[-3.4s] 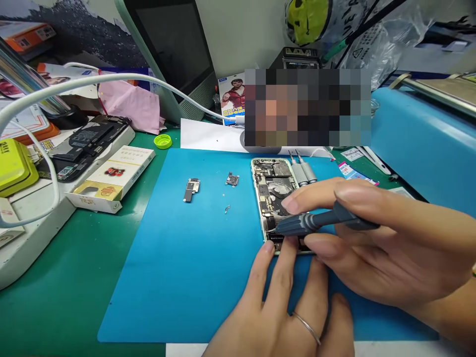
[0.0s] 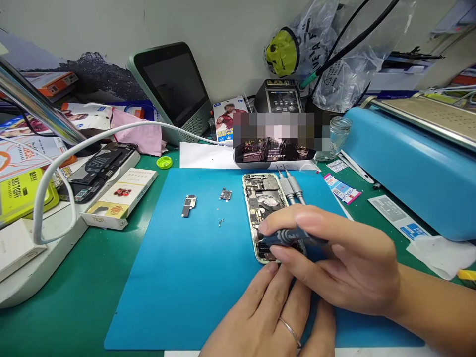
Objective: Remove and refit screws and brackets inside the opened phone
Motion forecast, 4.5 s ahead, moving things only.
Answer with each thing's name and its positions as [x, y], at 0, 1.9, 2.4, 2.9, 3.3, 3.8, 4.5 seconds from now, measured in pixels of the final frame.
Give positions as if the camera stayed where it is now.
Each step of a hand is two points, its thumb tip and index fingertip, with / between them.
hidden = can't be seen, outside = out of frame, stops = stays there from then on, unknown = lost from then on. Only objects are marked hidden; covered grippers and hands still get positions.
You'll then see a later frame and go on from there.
dark grey precision screwdriver: [290, 237] hidden [376, 193] [382, 209] [398, 217] [417, 203] [335, 190]

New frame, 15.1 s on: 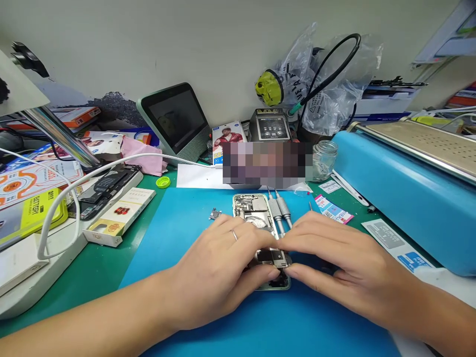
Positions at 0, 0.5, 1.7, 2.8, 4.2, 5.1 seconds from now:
black and silver phone speaker module: [272, 258] [272, 257] [273, 264] [273, 259] [275, 263] [273, 271]
left hand: [275, 267]/[277, 253] [277, 267]/[273, 245] [276, 272]/[273, 263] [273, 268]/[270, 256] [266, 262]/[265, 262] [269, 269]/[268, 272]
right hand: [288, 261]/[276, 256] [288, 261]/[275, 251] [285, 270]/[273, 262] [286, 263]/[279, 256] [287, 270]/[278, 256] [284, 276]/[278, 270]

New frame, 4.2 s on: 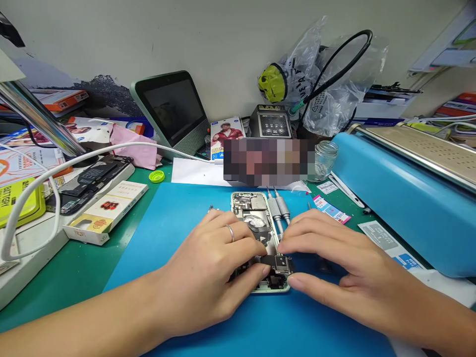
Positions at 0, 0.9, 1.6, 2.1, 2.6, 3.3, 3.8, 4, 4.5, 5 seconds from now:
black and silver phone speaker module: [276, 264] [273, 273] [273, 275] [272, 277] stops
left hand: [267, 263]/[266, 263] [270, 270]/[268, 273] [265, 272]/[270, 274] [262, 267]/[268, 277] [265, 270]/[271, 276] [266, 271]/[277, 277] [264, 276]/[272, 283] [262, 274]/[269, 286] [265, 268]/[271, 276] [263, 272]/[271, 277]
right hand: [289, 271]/[280, 257] [285, 278]/[278, 271] [282, 285]/[272, 272] [284, 278]/[274, 275] [280, 273]/[272, 273] [282, 271]/[278, 274] [292, 243]/[286, 242] [292, 240]/[287, 242] [299, 219]/[290, 218] [339, 232]/[311, 226]

